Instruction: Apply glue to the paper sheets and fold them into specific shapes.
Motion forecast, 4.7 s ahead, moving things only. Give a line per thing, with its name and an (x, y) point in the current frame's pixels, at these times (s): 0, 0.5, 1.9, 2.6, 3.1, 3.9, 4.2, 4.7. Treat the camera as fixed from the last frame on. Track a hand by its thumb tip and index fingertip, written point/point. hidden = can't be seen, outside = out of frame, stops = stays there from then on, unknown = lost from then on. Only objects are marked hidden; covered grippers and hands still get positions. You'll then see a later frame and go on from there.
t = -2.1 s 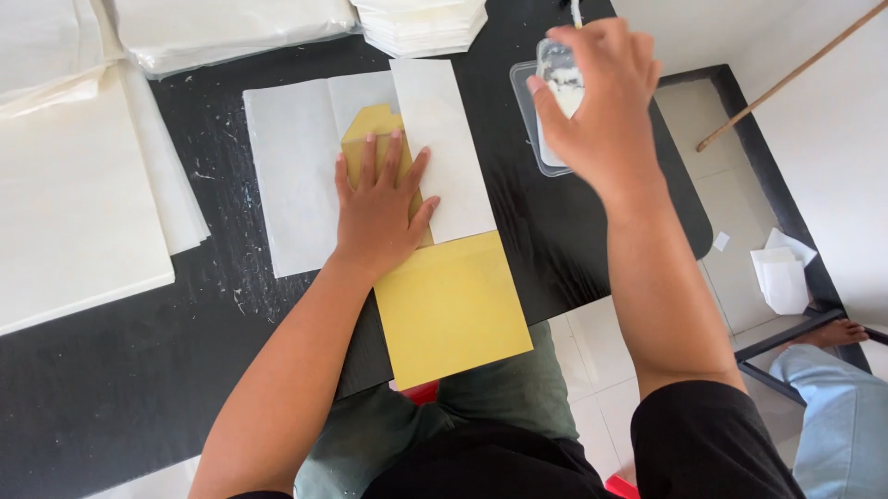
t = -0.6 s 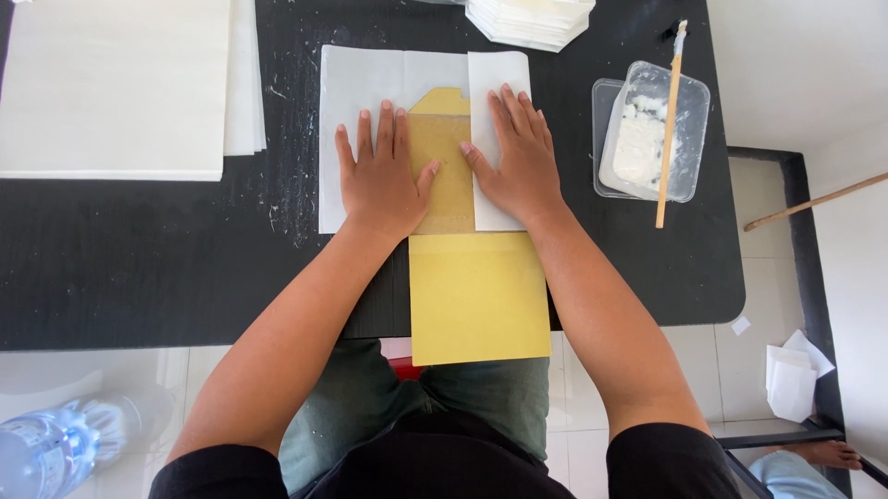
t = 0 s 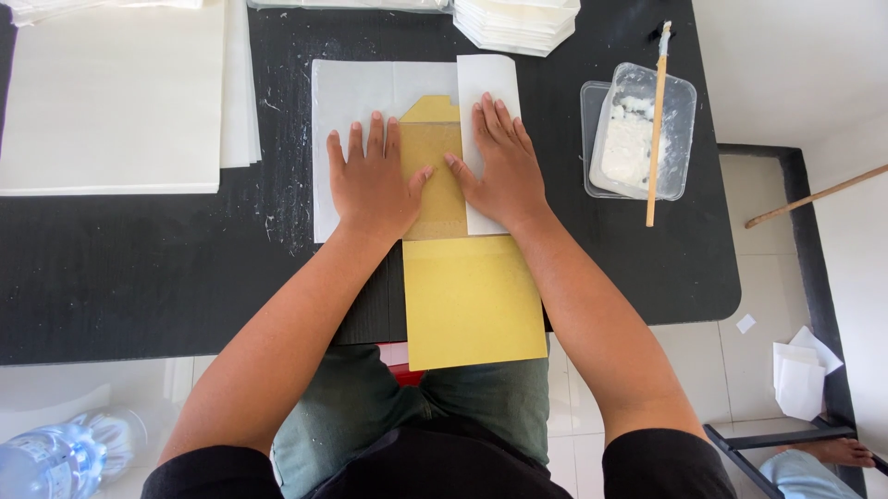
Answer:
white paper sheet: (451, 125) (407, 143) (390, 143) (391, 149) (423, 151) (387, 148) (416, 147) (386, 150)
left hand: (429, 167)/(391, 120) (403, 79)/(374, 55) (340, 99)/(305, 62) (395, 214)/(385, 179) (422, 214)/(419, 163) (357, 187)/(355, 172) (412, 220)/(422, 151) (275, 95)/(322, 122)
right hand: (450, 155)/(475, 104) (455, 150)/(480, 99) (451, 150)/(476, 100) (449, 149)/(474, 100) (481, 148)/(470, 103) stops

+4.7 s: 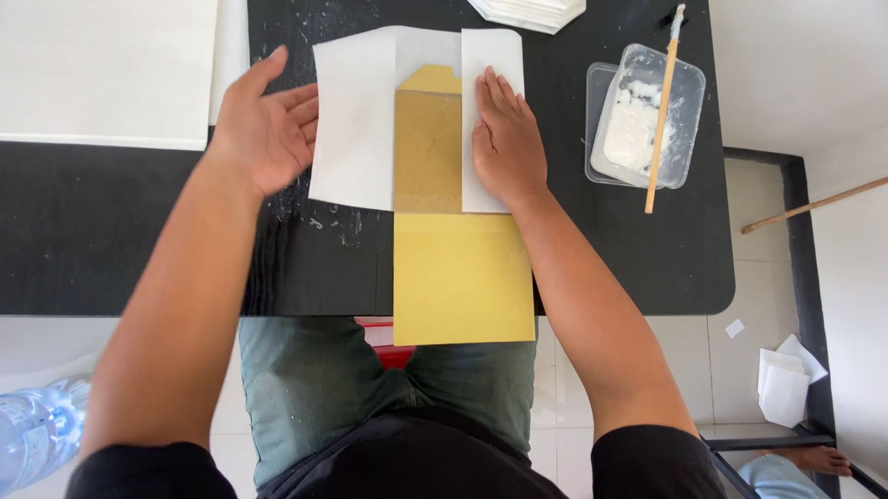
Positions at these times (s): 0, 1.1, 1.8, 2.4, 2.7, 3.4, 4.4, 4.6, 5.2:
white paper sheet: (395, 122) (395, 118) (394, 118) (432, 121) (456, 118) (456, 120) (465, 121) (464, 134) (463, 118)
left hand: (284, 51)/(331, 87) (370, 55)/outside (361, 118)/(317, 73) (416, 200)/(422, 134) (418, 200)/(432, 139) (479, 243)/(479, 172) (474, 165)/(478, 115) (484, 111)/(483, 61) (483, 253)/(501, 200)
right hand: (487, 123)/(479, 77) (489, 123)/(483, 79) (484, 123)/(481, 79) (490, 122)/(482, 78) (499, 122)/(487, 74) (496, 121)/(489, 69) (505, 119)/(514, 76) stops

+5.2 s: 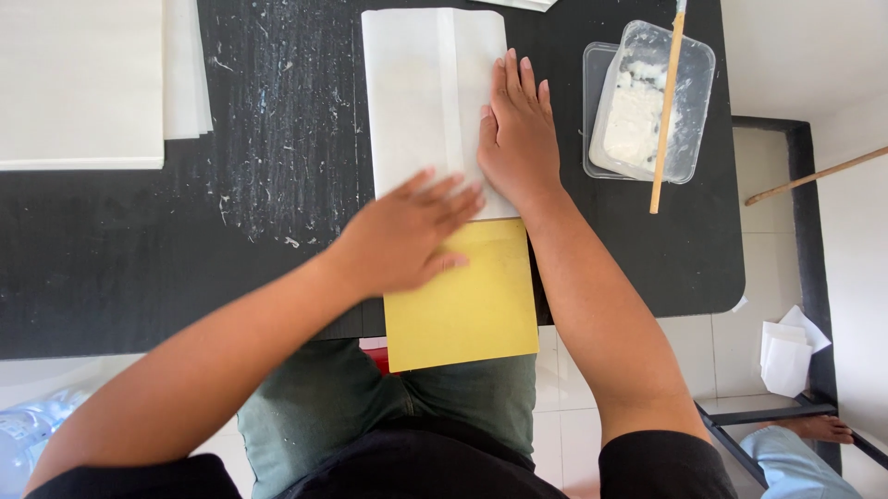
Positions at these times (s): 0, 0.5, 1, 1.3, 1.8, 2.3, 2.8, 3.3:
left hand: (469, 260)/(486, 201) (460, 96)/(465, 45) (469, 243)/(479, 167) (463, 225)/(472, 166) (467, 74)/(463, 20) (454, 235)/(472, 189) (469, 57)/(462, 9) (459, 170)/(474, 121)

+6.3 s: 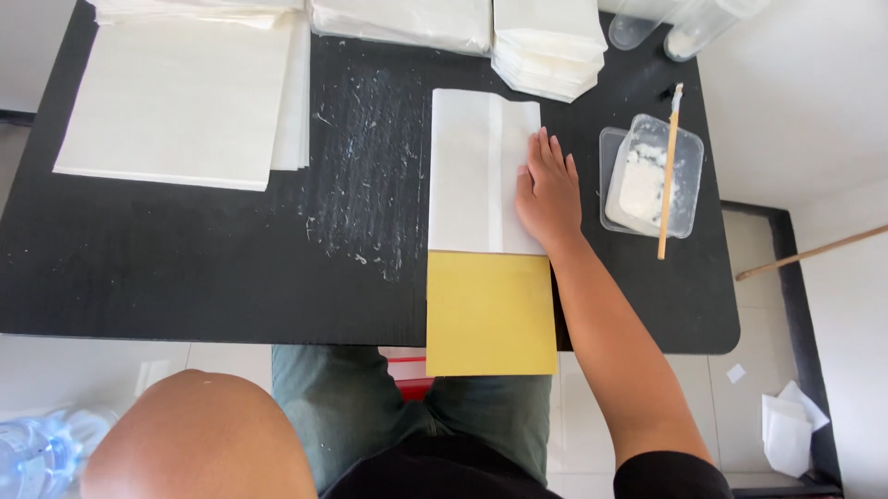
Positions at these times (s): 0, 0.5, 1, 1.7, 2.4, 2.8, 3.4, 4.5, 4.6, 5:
white paper sheet: (486, 172) (480, 188) (472, 176) (457, 177) (458, 177) (464, 181) (459, 191) (455, 199) (448, 185) (450, 184)
right hand: (524, 170)/(532, 138) (512, 186)/(523, 153) (511, 170)/(516, 138) (499, 176)/(504, 145) (498, 175)/(503, 145) (500, 180)/(508, 151) (488, 183)/(489, 152) stops

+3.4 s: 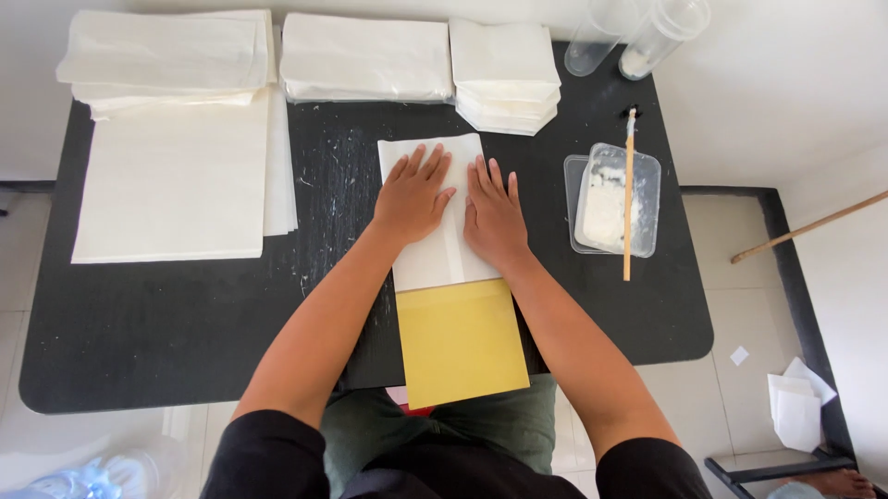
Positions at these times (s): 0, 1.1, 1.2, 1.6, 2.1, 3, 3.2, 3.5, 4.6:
left hand: (455, 189)/(448, 157) (450, 203)/(448, 168) (450, 244)/(451, 206) (428, 283)/(434, 261) (418, 198)/(409, 182) (415, 197)/(412, 187) (415, 199)/(411, 187) (413, 197)/(408, 184) (413, 191)/(397, 176)
right hand: (471, 200)/(469, 167) (466, 206)/(465, 172) (466, 206)/(465, 172) (466, 201)/(467, 169) (620, 235)/(656, 293) (650, 264)/(618, 303) (633, 274)/(599, 306) (551, 229)/(529, 244) (452, 186)/(467, 171)

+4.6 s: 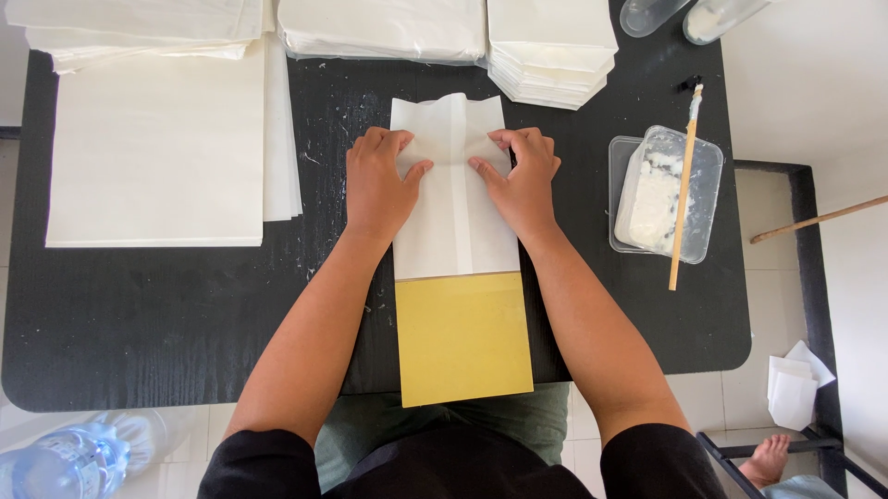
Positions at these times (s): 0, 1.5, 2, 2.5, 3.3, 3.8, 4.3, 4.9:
white paper sheet: (454, 187) (451, 196) (448, 190) (433, 184) (432, 193) (432, 193) (435, 192) (426, 193)
left hand: (425, 161)/(408, 143) (447, 197)/(459, 161) (423, 157)/(410, 100) (420, 158)/(416, 114) (394, 141)/(350, 131) (403, 171)/(348, 121) (463, 136)/(409, 128) (461, 101)/(429, 98)
right hand: (471, 157)/(489, 141) (485, 184)/(477, 131) (489, 161)/(492, 111) (483, 156)/(486, 110) (458, 167)/(479, 122) (457, 169)/(478, 123) (460, 163)/(481, 121) (452, 164)/(484, 117)

